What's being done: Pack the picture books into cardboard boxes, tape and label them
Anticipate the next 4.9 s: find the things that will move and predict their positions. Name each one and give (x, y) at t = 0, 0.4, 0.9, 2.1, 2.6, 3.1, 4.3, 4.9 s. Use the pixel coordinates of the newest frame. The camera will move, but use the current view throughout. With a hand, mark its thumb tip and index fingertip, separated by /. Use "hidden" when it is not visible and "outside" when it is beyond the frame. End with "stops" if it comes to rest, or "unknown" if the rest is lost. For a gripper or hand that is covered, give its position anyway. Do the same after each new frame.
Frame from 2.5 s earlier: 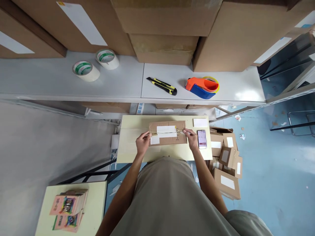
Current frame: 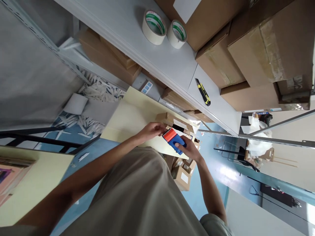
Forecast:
small cardboard box with white labels: (178, 126) (178, 126) (178, 126) (173, 129) (174, 131) (176, 130) stops
orange and blue tape dispenser: (175, 140) (173, 138) (174, 139) (176, 125) (176, 126) (185, 131) (189, 133) (201, 139)
left hand: (168, 130)/(165, 132) (165, 131)/(164, 130) (163, 131)/(161, 134) (161, 122)/(162, 121) (166, 129)/(169, 119) (164, 126)/(167, 121) (163, 121)/(162, 121) (163, 121)/(160, 121)
right hand: (174, 144)/(176, 142) (172, 142)/(175, 141) (172, 142)/(178, 142) (172, 125)/(184, 130) (170, 125)/(183, 131) (179, 130)/(191, 134) (188, 133)/(190, 134) (199, 139)/(201, 141)

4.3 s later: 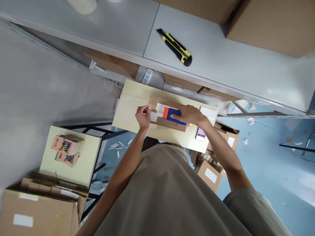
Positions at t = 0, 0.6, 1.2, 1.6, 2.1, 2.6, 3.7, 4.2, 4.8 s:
small cardboard box with white labels: (167, 115) (168, 113) (168, 113) (167, 114) (167, 114) (167, 114) (167, 115) (171, 104) (166, 110)
orange and blue tape dispenser: (176, 116) (207, 125) (196, 122) (205, 125) (242, 64) (231, 61) stops
left hand: (149, 106)/(149, 106) (149, 106)/(148, 106) (148, 106)/(148, 105) (153, 106)/(151, 101) (225, 95)/(249, 74) (159, 109)/(153, 99) (148, 109)/(149, 108) (147, 108)/(148, 107) (142, 111)/(143, 112)
right hand: (170, 116)/(180, 118) (200, 125)/(209, 127) (193, 123)/(198, 122) (205, 127)/(209, 128) (236, 81)/(236, 73) (208, 109)/(210, 96) (189, 120)/(189, 119) (187, 123)/(186, 121) (192, 129)/(190, 128)

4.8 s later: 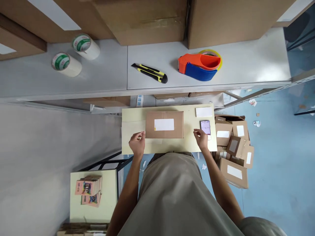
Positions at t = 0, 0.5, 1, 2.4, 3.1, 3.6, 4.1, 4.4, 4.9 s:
white adhesive label: (204, 111) (204, 111) (203, 111) (220, 107) (223, 119) (205, 126) (163, 135) (122, 145) (121, 150)
left hand: (143, 132)/(144, 133) (194, 122)/(196, 117) (196, 119)/(197, 116) (207, 117)/(210, 109) (208, 122)/(208, 115) (195, 137)/(193, 138) (150, 147)/(153, 147) (127, 152)/(132, 150) (123, 150)/(126, 150)
right hand: (194, 131)/(193, 131) (211, 115)/(211, 115) (209, 114)/(209, 113) (223, 105)/(220, 107) (227, 118)/(221, 123) (211, 125)/(208, 122) (173, 132)/(175, 126) (141, 140)/(149, 136) (125, 148)/(129, 151)

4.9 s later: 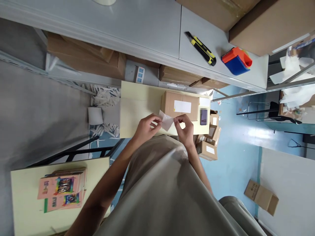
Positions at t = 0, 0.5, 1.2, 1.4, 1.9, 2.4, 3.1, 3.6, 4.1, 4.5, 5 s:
white adhesive label: (167, 121) (181, 114) (186, 117) (189, 113) (196, 113) (195, 114) (183, 105) (181, 107) stops
white label backing paper: (164, 119) (96, 103) hidden hidden hidden hidden hidden hidden hidden hidden hidden
left hand: (161, 123)/(161, 124) (93, 110)/(83, 102) (172, 113)/(169, 111) (187, 114)/(180, 114) (193, 112)/(186, 114) (195, 113)/(188, 115) (175, 103)/(174, 105) (173, 105)/(173, 107) stops
right hand: (175, 118)/(175, 123) (188, 115)/(185, 119) (192, 116)/(189, 120) (191, 119)/(189, 122) (203, 118)/(200, 119) (201, 115)/(198, 117) (192, 104)/(191, 108) (189, 107)/(189, 110) (189, 107)/(189, 110) (189, 107)/(189, 110) (187, 109)/(186, 111)

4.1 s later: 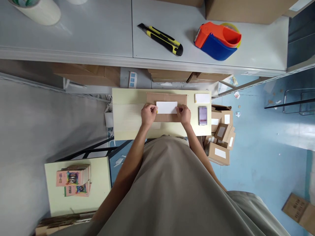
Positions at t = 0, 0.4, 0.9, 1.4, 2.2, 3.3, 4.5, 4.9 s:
small cardboard box with white labels: (167, 108) (167, 108) (167, 108) (167, 108) (167, 108) (167, 107) (195, 153) (222, 161)
white adhesive label: (167, 108) (166, 107) (166, 107) (168, 107) (166, 109) (150, 111) (176, 119) (196, 117)
left hand: (156, 107)/(157, 109) (156, 107)/(157, 109) (156, 108)/(157, 110) (156, 107)/(157, 110) (156, 108)/(156, 110) (144, 114)/(143, 114) (178, 155)/(172, 148) (209, 162)/(203, 155)
right hand: (176, 107)/(177, 110) (177, 107)/(178, 111) (175, 110)/(175, 112) (166, 110)/(166, 112) (159, 103)/(162, 108) (184, 118)/(185, 118) (214, 160)/(209, 153) (241, 165)/(235, 160)

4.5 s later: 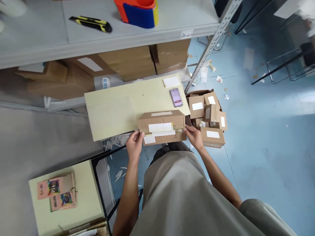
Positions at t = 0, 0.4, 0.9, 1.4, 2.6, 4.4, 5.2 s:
small cardboard box with white labels: (162, 127) (188, 131) (207, 110) (201, 102) stops
white adhesive label: (161, 114) (181, 108) (204, 101) (199, 98) stops
pink picture book: (63, 201) (63, 201) (63, 201) (63, 201) (63, 201) hidden (34, 222)
left hand: (143, 132)/(141, 130) (183, 134)/(179, 131) (216, 116)/(211, 110) (217, 116)/(213, 115) (152, 151)/(155, 148) unknown
right hand: (184, 128)/(182, 125) (219, 130)/(215, 128) (245, 110)/(242, 108) (236, 107)/(234, 107) (166, 130)/(165, 129) (69, 191)/(66, 190) (47, 208)/(52, 198)

